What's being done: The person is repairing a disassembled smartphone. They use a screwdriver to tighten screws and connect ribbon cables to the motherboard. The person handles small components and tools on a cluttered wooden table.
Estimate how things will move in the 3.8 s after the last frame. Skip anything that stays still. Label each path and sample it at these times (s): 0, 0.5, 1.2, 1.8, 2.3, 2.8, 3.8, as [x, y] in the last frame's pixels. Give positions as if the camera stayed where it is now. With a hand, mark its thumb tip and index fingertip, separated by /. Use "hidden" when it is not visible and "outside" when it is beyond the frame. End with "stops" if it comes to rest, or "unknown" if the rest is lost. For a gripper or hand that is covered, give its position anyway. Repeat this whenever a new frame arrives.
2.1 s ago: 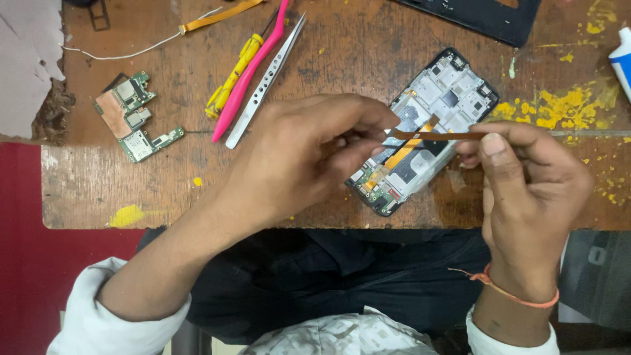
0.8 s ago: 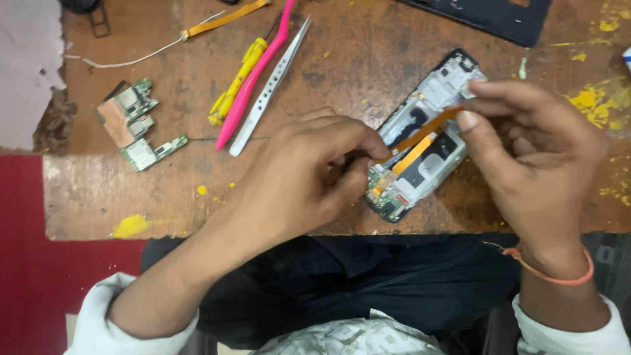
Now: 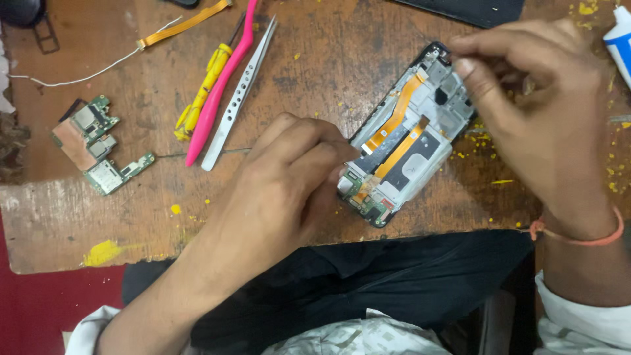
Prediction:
curved orange ribbon cable: [396, 114] [395, 112] [407, 116] [386, 133] stops
left hand: [333, 177]/[349, 154] [326, 189]/[367, 145] [351, 186]/[372, 137] [334, 193]/[353, 159] [328, 206]/[348, 173] stops
right hand: [473, 70]/[466, 56] [426, 88]/[427, 61] [451, 106]/[456, 85] [421, 105]/[430, 89] [420, 108]/[428, 92] [419, 108]/[426, 94] [422, 104]/[426, 88]

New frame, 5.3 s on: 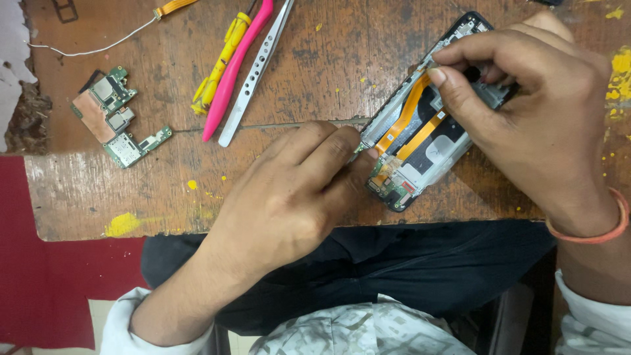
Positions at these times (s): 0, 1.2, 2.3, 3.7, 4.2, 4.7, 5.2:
curved orange ribbon cable: [405, 114] [406, 116] [408, 102] [412, 102] [411, 103] [413, 100] [409, 104]
left hand: [347, 192]/[368, 152] [348, 189]/[363, 154] [356, 209]/[359, 151] [352, 207]/[364, 158] [353, 203]/[366, 148] [363, 195]/[370, 147] [348, 198]/[365, 157]
right hand: [443, 73]/[450, 65] [439, 78]/[440, 70] [418, 151]/[389, 134] [424, 154]/[393, 139] [418, 152]/[386, 139] [418, 150]/[388, 132] [410, 149]/[388, 133]

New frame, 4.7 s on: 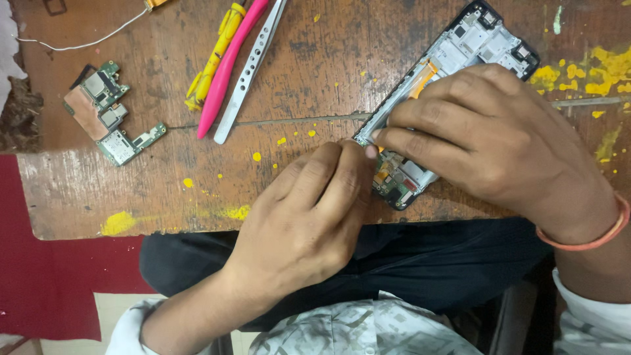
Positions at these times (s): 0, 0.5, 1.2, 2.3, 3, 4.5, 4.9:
curved orange ribbon cable: [414, 95] [410, 99] hidden [395, 128] [377, 155] stops
left hand: [360, 196]/[367, 146] [344, 199]/[362, 156] [341, 186]/[351, 145] [344, 198]/[363, 146] [350, 202]/[360, 156] [349, 208]/[360, 159] [359, 203]/[354, 154]
right hand: [419, 148]/[387, 129] [411, 146]/[388, 130] [393, 145]/[397, 126] [399, 162]/[389, 144] [398, 166]/[388, 144] [394, 164]/[383, 144] [402, 159]/[382, 144]

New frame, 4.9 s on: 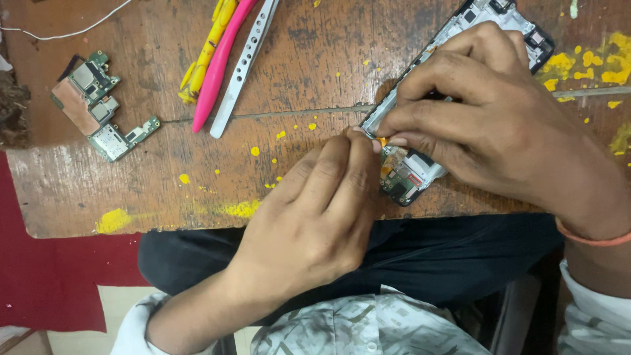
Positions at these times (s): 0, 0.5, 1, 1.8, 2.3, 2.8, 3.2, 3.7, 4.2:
curved orange ribbon cable: [384, 142] [415, 99] [419, 97] [415, 103] [409, 106] [428, 97] [422, 103] [423, 103] [411, 104]
left hand: [366, 193]/[361, 140] [368, 192]/[364, 133] [363, 196]/[368, 139] [375, 193]/[364, 139] [371, 197]/[356, 146] [357, 209]/[373, 149] [353, 198]/[375, 145] [350, 209]/[377, 147] [340, 207]/[366, 145]
right hand: [411, 146]/[391, 129] [478, 57]/[461, 34] [464, 65]/[475, 50] [461, 87]/[478, 80] [444, 126]/[447, 106] [500, 54]/[514, 44] [481, 83]/[490, 56] [419, 157]/[403, 129] [426, 151]/[397, 135]

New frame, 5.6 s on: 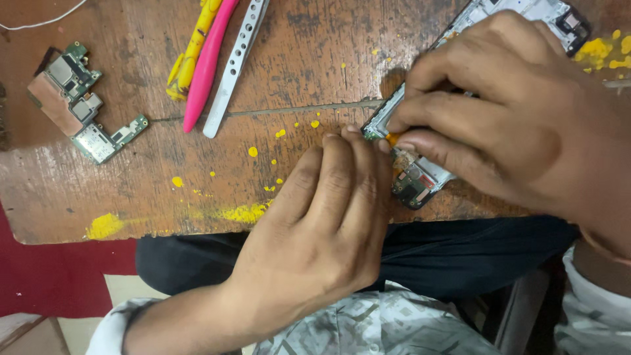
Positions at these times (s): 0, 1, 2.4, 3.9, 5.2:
left hand: [364, 197]/[368, 132] [353, 200]/[367, 131] [357, 198]/[381, 136] [363, 198]/[376, 143] [375, 202]/[396, 144]
right hand: [404, 150]/[398, 120] [408, 144]/[395, 121] [428, 143]/[396, 124] [434, 142]/[402, 120] [435, 141]/[403, 119]

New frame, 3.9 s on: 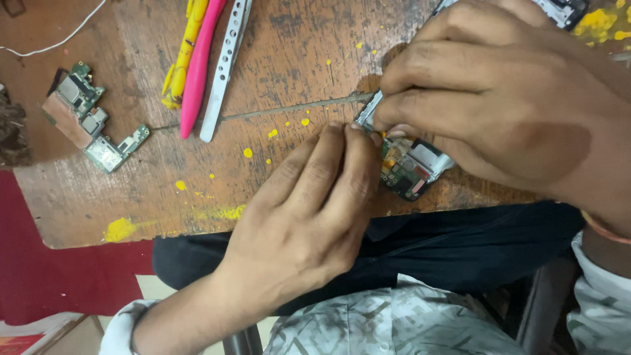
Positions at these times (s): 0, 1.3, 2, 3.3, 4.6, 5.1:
curved orange ribbon cable: hidden hidden [421, 51] outside [93, 9] [93, 9]
straight orange ribbon cable: hidden hidden hidden outside hidden [407, 148]
left hand: [349, 196]/[356, 140] [359, 199]/[375, 140] [311, 174]/[330, 123] [29, 68]/[22, 49] outside [351, 203]/[339, 142]
right hand: [422, 133]/[385, 113] [424, 132]/[387, 112] [425, 130]/[396, 109] [539, 99]/[565, 80] [522, 81]/[541, 83] [477, 175]/[511, 122]

